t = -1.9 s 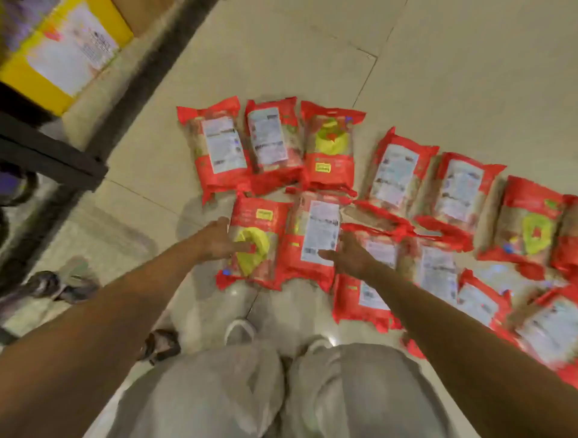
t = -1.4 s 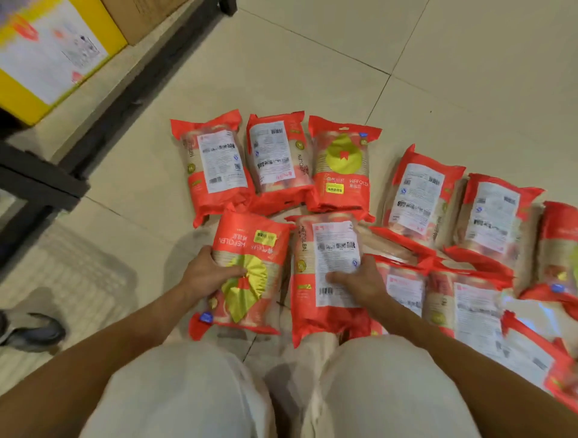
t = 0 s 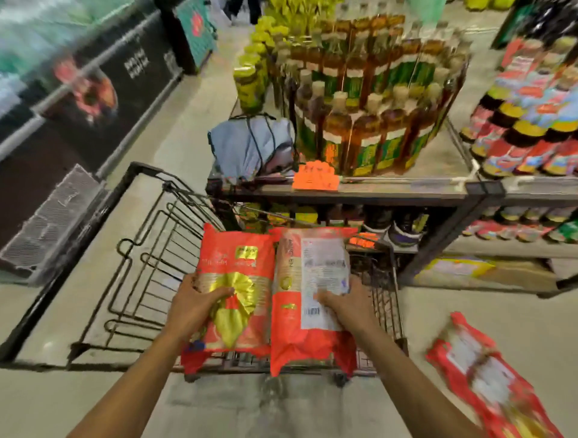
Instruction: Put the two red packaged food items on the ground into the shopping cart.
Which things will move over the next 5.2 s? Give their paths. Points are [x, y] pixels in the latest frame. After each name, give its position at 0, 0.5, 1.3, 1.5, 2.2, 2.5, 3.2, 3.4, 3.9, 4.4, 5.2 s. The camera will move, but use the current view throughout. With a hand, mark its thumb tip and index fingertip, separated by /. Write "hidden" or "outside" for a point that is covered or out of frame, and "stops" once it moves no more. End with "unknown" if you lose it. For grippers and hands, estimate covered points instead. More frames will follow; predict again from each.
red food packet with gold emblem: [233, 296] [253, 287] [255, 281] [257, 288] stops
red food packet with white label: [312, 296] [299, 302] [296, 295] stops
red food packet with white label: [461, 350] [461, 350] [461, 350] [461, 350] [461, 350] [461, 350] [461, 350] [461, 350] [460, 351] [503, 335] [471, 263]
red food packet with white label: [492, 384] [492, 384] [492, 384] [492, 384] [492, 384] [492, 384] [492, 384] [492, 384] [495, 384] [553, 373] outside
left hand: [238, 291]/[210, 281] [254, 282]/[237, 279] [257, 272]/[249, 269] [264, 245]/[260, 229] outside outside outside/[573, 339] [531, 359]/[520, 333] [465, 359]/[450, 349] [509, 343]/[485, 327] [476, 303]/[420, 256]
right hand: [314, 297]/[329, 281] [290, 294]/[305, 295] [292, 280]/[314, 270] [292, 255]/[315, 243] outside outside outside [560, 398]/outside [494, 389]/[508, 394] [551, 383]/[577, 386] outside

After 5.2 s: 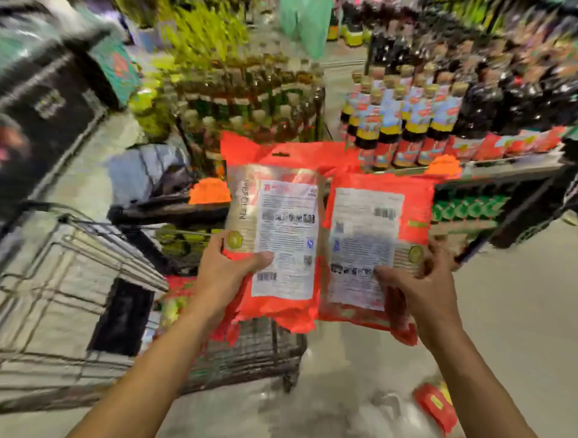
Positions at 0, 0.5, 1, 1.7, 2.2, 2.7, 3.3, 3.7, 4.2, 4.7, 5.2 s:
red food packet with white label: [275, 235] [105, 295] [159, 299] [176, 301] [171, 295] [159, 290] stops
red food packet with white label: [375, 251] [208, 284] [243, 296] [256, 299] [249, 295] [255, 292] stops
left hand: [271, 262]/[246, 237] [94, 316]/[79, 302] [155, 305]/[147, 303] [174, 302]/[159, 306] [161, 302]/[159, 297] [154, 263]/[163, 225] outside outside outside outside outside
right hand: [374, 275]/[407, 238] [207, 295]/[234, 263] [244, 300]/[261, 289] [256, 300]/[273, 291] [249, 296]/[265, 291] [163, 270]/[199, 247] outside outside outside outside outside

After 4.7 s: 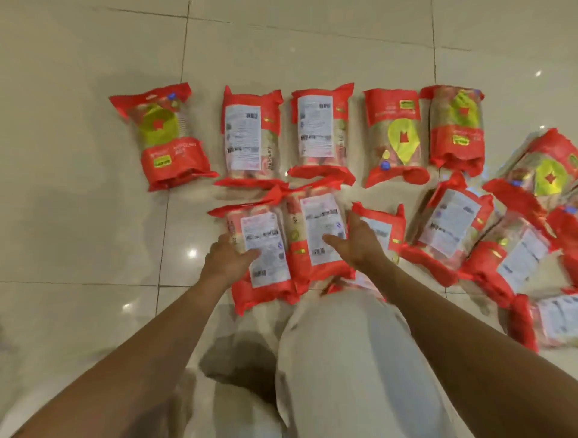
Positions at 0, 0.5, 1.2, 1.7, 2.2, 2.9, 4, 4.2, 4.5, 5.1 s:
red food packet with white label: [259, 253] [248, 248] hidden hidden hidden hidden hidden hidden hidden hidden
red food packet with white label: [319, 230] [323, 218] hidden hidden hidden hidden hidden hidden hidden hidden
left hand: [262, 252]/[232, 242] [244, 244]/[220, 245] unknown
right hand: [320, 236]/[344, 218] [323, 233]/[350, 200] unknown

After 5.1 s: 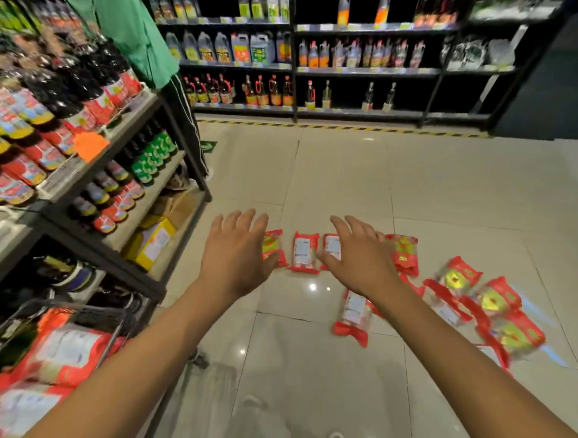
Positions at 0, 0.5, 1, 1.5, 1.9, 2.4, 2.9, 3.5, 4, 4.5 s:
red food packet with gold emblem: [272, 248] [272, 248] [272, 248] [272, 251] [261, 225] [174, 140] outside outside outside outside
red food packet with white label: [304, 252] [304, 252] [304, 252] [304, 249] [294, 224] [232, 125] [99, 226] outside outside [6, 426]
left hand: [281, 252]/[262, 216] [261, 195]/[253, 181] [277, 242]/[268, 240] [275, 250]/[270, 257] [262, 225]/[254, 230] [178, 146]/[160, 147] outside outside outside outside
right hand: [318, 247]/[333, 215] [286, 187]/[298, 175] [300, 241]/[309, 238] [302, 256]/[312, 254] [296, 225]/[303, 225] [240, 131]/[252, 119] [122, 237]/[111, 206] outside outside [2, 428]/[19, 388]

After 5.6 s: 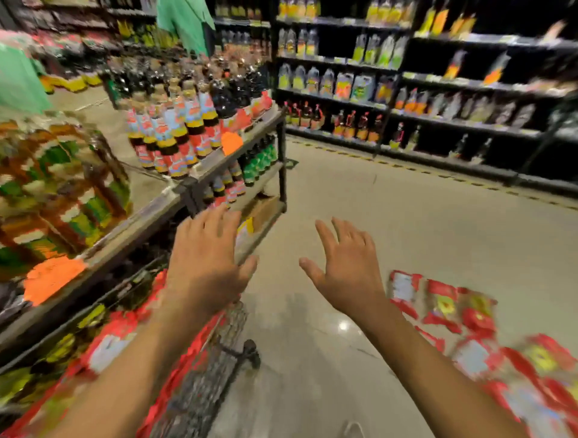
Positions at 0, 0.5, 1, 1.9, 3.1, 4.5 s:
red food packet with white label: [404, 291] [404, 291] [404, 291] [405, 290] [395, 153] [33, 431]
red food packet with white label: [421, 352] [421, 352] [421, 352] [427, 345] [478, 182] [155, 302]
left hand: [257, 258]/[234, 220] [470, 208]/[456, 178] [447, 220]/[446, 204] [405, 293]/[394, 291] [391, 169]/[382, 155] outside
right hand: [302, 257]/[320, 224] [504, 233]/[521, 222] [475, 245]/[497, 244] [423, 350]/[440, 356] [477, 188]/[500, 176] [146, 294]/[156, 277]

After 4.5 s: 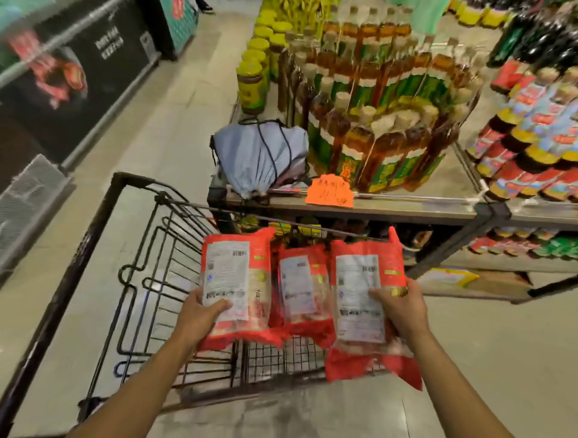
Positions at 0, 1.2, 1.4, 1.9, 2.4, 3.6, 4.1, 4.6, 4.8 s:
red food packet with white label: [368, 305] [359, 280] [359, 280] [359, 280] hidden hidden hidden hidden hidden
left hand: [232, 309]/[216, 297] [261, 254]/[256, 227] [303, 281]/[305, 226] unknown
right hand: [369, 291]/[388, 282] [329, 263]/[348, 247] [337, 302]/[378, 276] unknown

